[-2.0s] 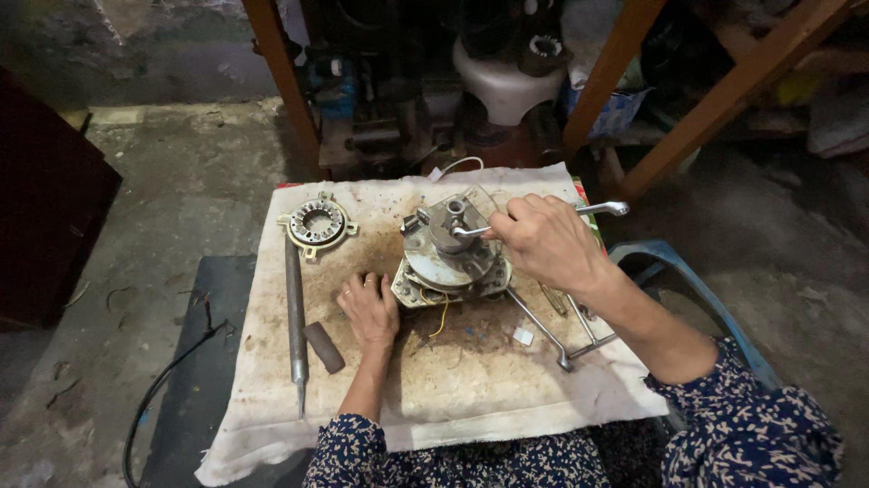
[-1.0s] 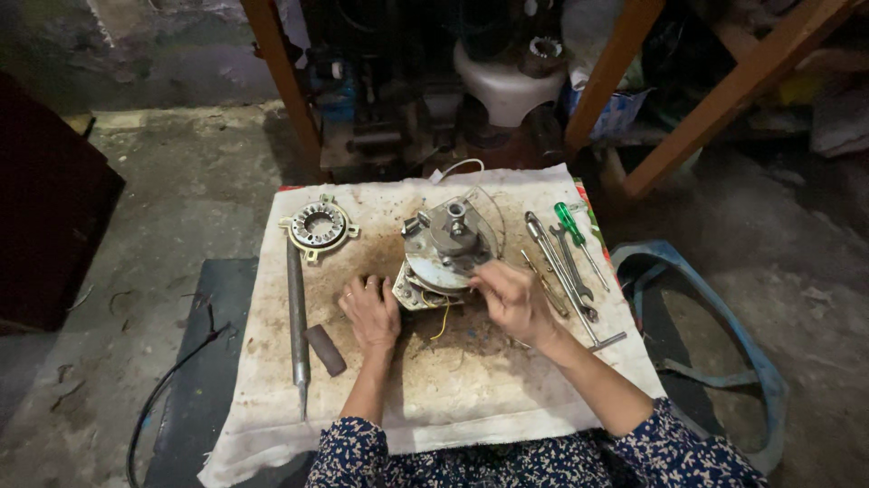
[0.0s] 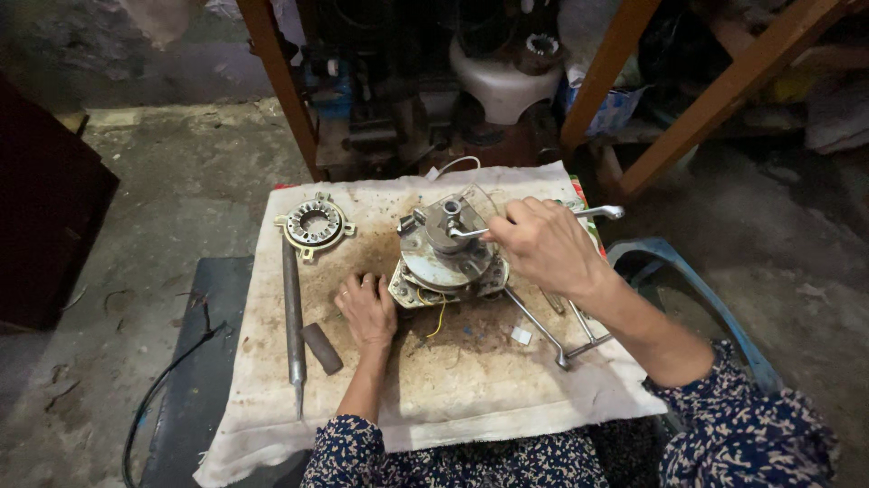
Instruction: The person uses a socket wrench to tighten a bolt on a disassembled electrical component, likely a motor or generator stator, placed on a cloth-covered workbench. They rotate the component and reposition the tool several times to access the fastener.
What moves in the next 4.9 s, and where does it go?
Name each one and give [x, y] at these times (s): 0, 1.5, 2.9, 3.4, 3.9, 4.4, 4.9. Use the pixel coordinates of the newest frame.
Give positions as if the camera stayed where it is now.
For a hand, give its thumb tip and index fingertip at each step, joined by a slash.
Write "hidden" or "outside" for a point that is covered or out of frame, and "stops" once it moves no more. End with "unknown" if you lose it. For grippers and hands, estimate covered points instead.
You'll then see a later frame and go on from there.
silver offset ring wrench: [538, 222] [521, 244] [509, 263] [514, 250] [530, 232] [490, 267] [500, 276]
right hand: [489, 239]/[505, 235] [499, 244]/[491, 240] [489, 252]/[483, 250] [507, 249]/[493, 244] [489, 242]/[501, 236] [481, 254]/[478, 259] [485, 270]/[478, 261]

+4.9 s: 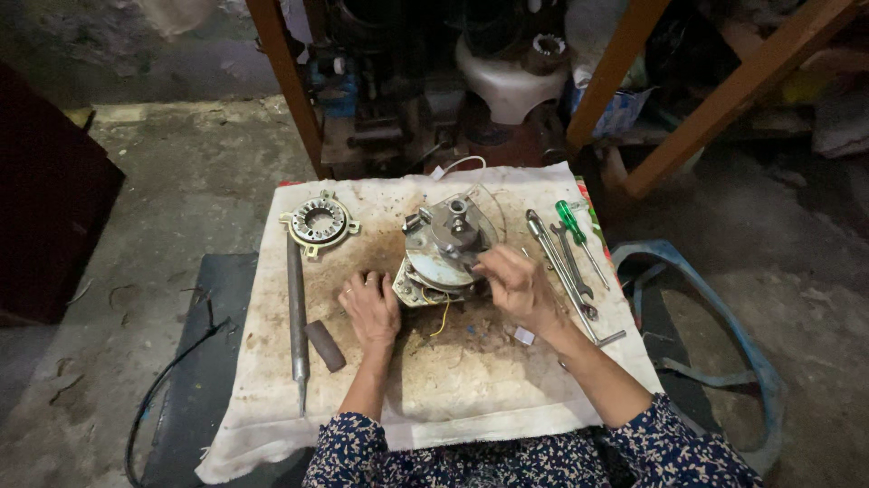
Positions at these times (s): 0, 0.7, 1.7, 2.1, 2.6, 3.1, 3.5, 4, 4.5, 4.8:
silver offset ring wrench: [504, 275] [533, 238] [534, 234] [506, 266] [518, 253] [533, 236] [541, 232] [544, 229] stops
right hand: [489, 269]/[483, 260] [496, 244]/[509, 242] [499, 238]/[510, 238] [489, 255]/[484, 251] [510, 253]/[496, 250] [493, 243]/[507, 242] [495, 244]/[514, 241] [500, 241]/[513, 239] stops

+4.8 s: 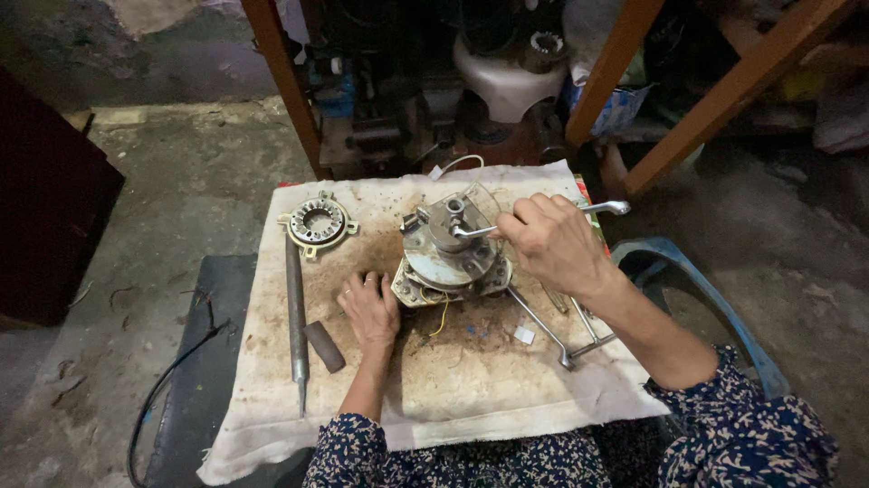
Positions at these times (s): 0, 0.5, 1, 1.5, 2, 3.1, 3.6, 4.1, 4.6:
silver offset ring wrench: [542, 220] [542, 211] [497, 286] [527, 241] [541, 222] [507, 257] [530, 235] [533, 235] [515, 250]
right hand: [501, 234]/[512, 232] [503, 233]/[511, 229] [483, 266]/[476, 269] [501, 245]/[493, 232] [514, 241]/[503, 233] [506, 259]/[486, 245] [510, 248]/[498, 237] [496, 243]/[507, 240] [503, 245]/[500, 243]

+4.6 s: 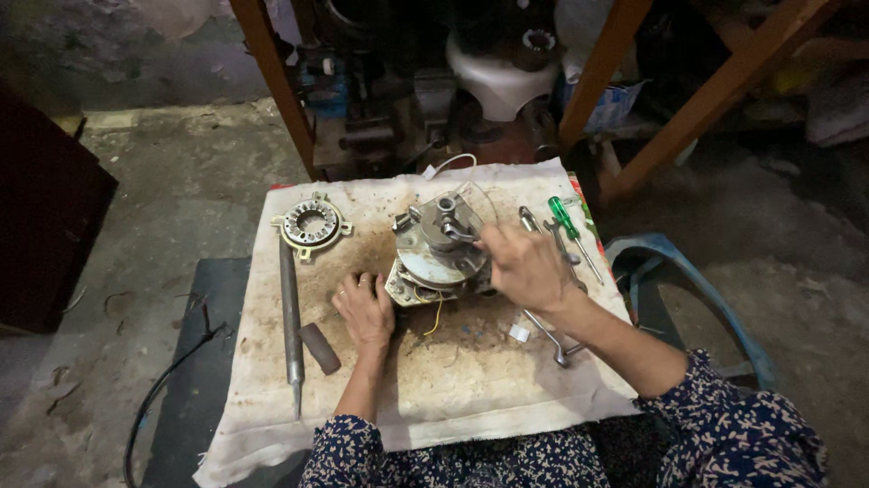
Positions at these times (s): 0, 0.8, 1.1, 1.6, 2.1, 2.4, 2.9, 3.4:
silver offset ring wrench: [508, 249] [486, 259] [479, 291] [525, 238] [531, 218] [529, 218] [488, 265] [516, 246]
right hand: [496, 245]/[492, 243] [473, 249]/[476, 255] [468, 273]/[457, 274] [502, 241]/[496, 233] [490, 233]/[499, 228] [498, 230]/[502, 230] [478, 253]/[471, 251] [491, 245]/[493, 239]

